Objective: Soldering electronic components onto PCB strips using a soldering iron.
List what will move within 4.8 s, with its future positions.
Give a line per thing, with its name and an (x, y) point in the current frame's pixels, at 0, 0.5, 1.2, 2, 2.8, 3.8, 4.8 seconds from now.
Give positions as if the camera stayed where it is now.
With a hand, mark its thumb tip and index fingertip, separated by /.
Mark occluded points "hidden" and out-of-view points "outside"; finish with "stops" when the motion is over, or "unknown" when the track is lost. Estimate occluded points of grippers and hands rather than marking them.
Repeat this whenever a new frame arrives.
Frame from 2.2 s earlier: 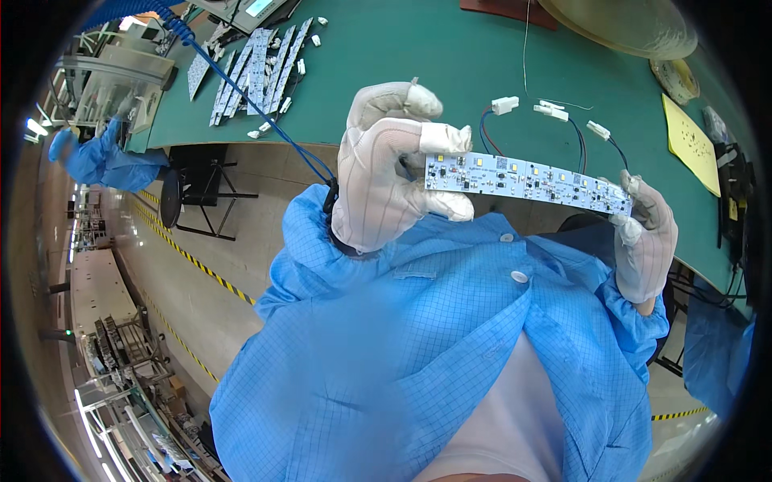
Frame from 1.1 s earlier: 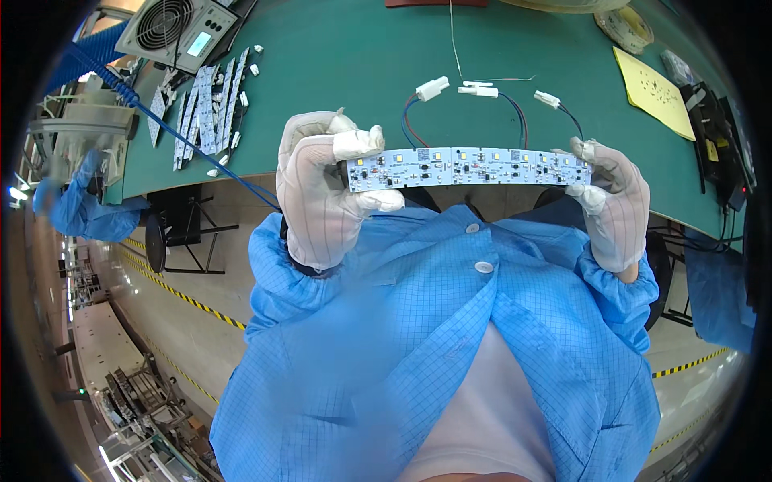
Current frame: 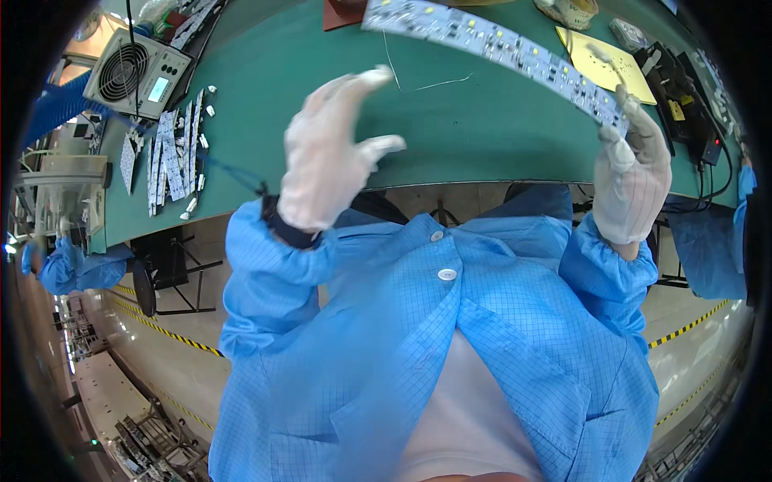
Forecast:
white LED circuit board strip with connector wires: (507, 46) (466, 86) (484, 85) (425, 86) (472, 83) (472, 85) (454, 88)
thin silver solder wire: (401, 88) (401, 88) (401, 88) (401, 88) (401, 88) (342, 59) (370, 38)
left hand: (395, 142)/(375, 76) (382, 103)/(383, 89) (458, 89)/(456, 78) (441, 77)/(430, 8) (438, 84)/(432, 45) (429, 79)/(426, 72) (364, 48)/(357, 42)
right hand: (605, 124)/(614, 98) (540, 96)/(553, 60) (505, 108)/(507, 96) (483, 58)/(455, 44) (509, 69)/(510, 44) (507, 83)/(506, 77) (645, 59)/(645, 64)

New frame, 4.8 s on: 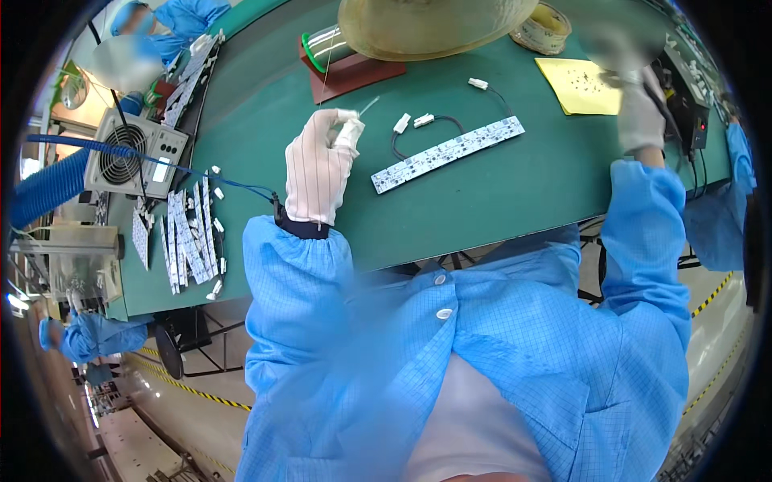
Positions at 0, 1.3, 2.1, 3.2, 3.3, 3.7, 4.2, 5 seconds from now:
white LED circuit board strip with connector wires: (450, 151) (443, 140) (440, 140) (464, 113) (461, 110) (457, 108) (466, 113) (457, 131)
black soldering iron: (647, 82) (597, 124) (589, 125) (571, 138) (572, 135) (574, 120) (584, 120) (594, 127)
thin silver solder wire: (362, 111) (337, 104) stops
left hand: (359, 124)/(350, 117) (357, 191)/(344, 154) (359, 191)/(342, 154) (409, 143)/(377, 113) (408, 139)/(372, 108) (393, 131)/(356, 106) (376, 132)/(373, 103) (368, 157)/(363, 115)
right hand: (623, 67)/(623, 70) (529, 161)/(533, 113) (525, 154)/(526, 113) (572, 152)/(571, 105) (569, 150)/(572, 102) (567, 140)/(584, 90) (582, 146)/(598, 92) (568, 151)/(591, 111)

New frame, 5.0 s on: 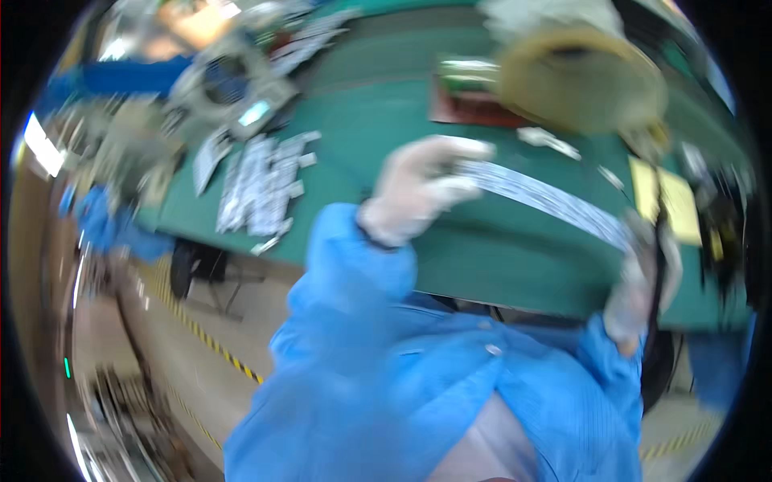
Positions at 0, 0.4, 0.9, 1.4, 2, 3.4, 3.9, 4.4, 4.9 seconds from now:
white LED circuit board strip with connector wires: (549, 199) (543, 198) (541, 207) (539, 212) (536, 210) (542, 217) (547, 217) (375, 91) (336, 119)
left hand: (470, 190)/(479, 151) (455, 183)/(447, 140) (464, 224)/(471, 158) (468, 229)/(468, 163) (466, 214)/(457, 149) (463, 223)/(461, 169) (479, 215)/(468, 175) (280, 135)/(274, 118) (390, 136)/(385, 120)
right hand: (632, 253)/(663, 225) (616, 254)/(660, 230) (624, 253)/(662, 226) (624, 254)/(662, 226) (624, 264)/(670, 235) (636, 256)/(657, 232) (647, 253)/(658, 231) (669, 270)/(665, 239) (663, 244)/(655, 218)

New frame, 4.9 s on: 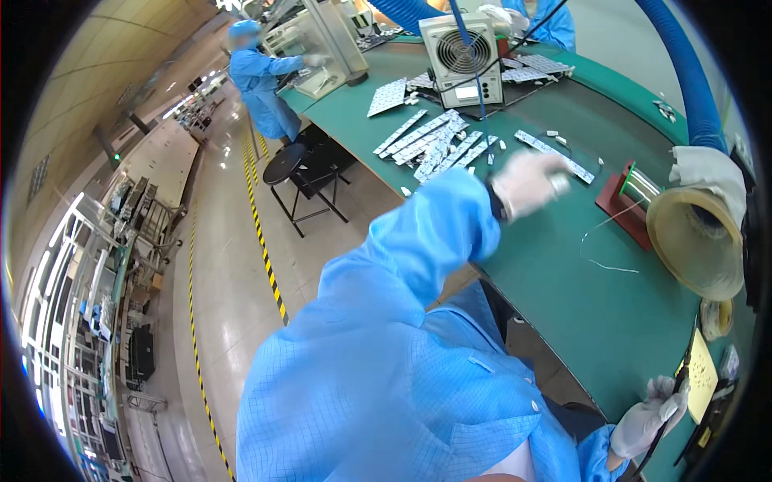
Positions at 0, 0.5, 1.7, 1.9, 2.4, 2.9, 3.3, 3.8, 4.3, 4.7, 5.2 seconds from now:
black soldering iron: (674, 392) (655, 368) (655, 376) (656, 376) (657, 376) stops
white striped work glove: hidden (597, 366) (597, 373) (598, 372) (597, 373) (600, 371) (605, 372) (598, 372) (596, 372) (601, 386) (617, 367)
left hand: (566, 190)/(568, 177) (629, 379)/(632, 376) (407, 437)/(367, 426) (403, 434)/(367, 425) (399, 435)/(368, 420) (329, 429)/(304, 418) (371, 436)/(347, 424) (364, 420)/(342, 395) (367, 415)/(343, 382) (385, 429)/(356, 394) (367, 452)/(344, 409)
right hand: (677, 400)/(683, 381) (642, 372)/(655, 354) (652, 381)/(662, 363) (652, 381)/(661, 363) (653, 381)/(661, 363) (649, 376)/(654, 367) (651, 374)/(658, 365) (649, 375)/(652, 368) (649, 377)/(651, 369) (648, 379)/(656, 369) (648, 378)/(659, 368)

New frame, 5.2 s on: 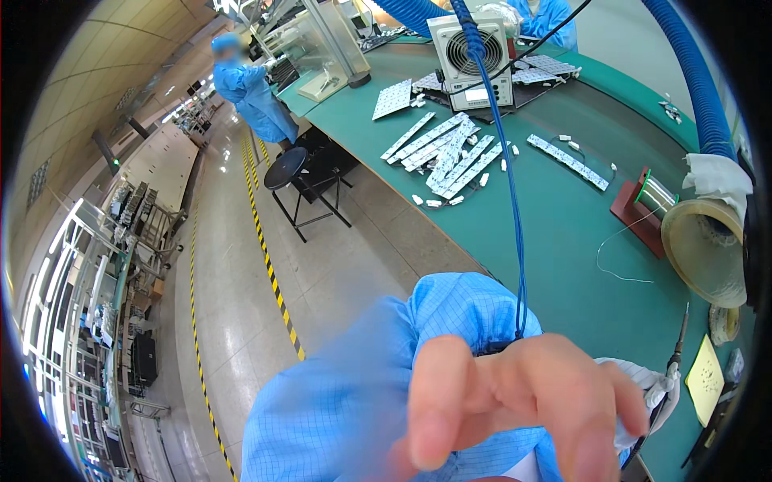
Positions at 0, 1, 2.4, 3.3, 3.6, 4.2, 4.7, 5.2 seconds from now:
white striped work glove: (631, 377) (614, 375) (640, 385) (603, 380) (600, 381) (635, 381) (622, 380) (625, 381)
left hand: outside outside/(384, 457) (579, 448)/(605, 416) outside outside/(645, 476) unknown

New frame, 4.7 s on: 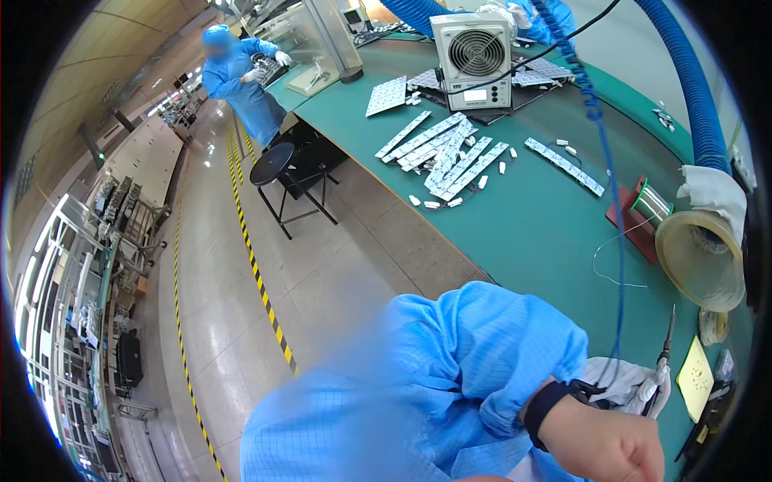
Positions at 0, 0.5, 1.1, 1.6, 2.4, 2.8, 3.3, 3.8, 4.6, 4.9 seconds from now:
black soldering iron: (661, 370) (662, 373) (660, 373) (660, 376) (696, 429) hidden hidden hidden hidden hidden
white striped work glove: (615, 380) (618, 380) (616, 379) (612, 382) (610, 365) (604, 359) (615, 362) (626, 363) (623, 340) (629, 344)
right hand: (658, 383)/(662, 368) (659, 383)/(661, 368) (655, 383)/(662, 369) (655, 381)/(659, 366) (698, 416)/(703, 397) unknown

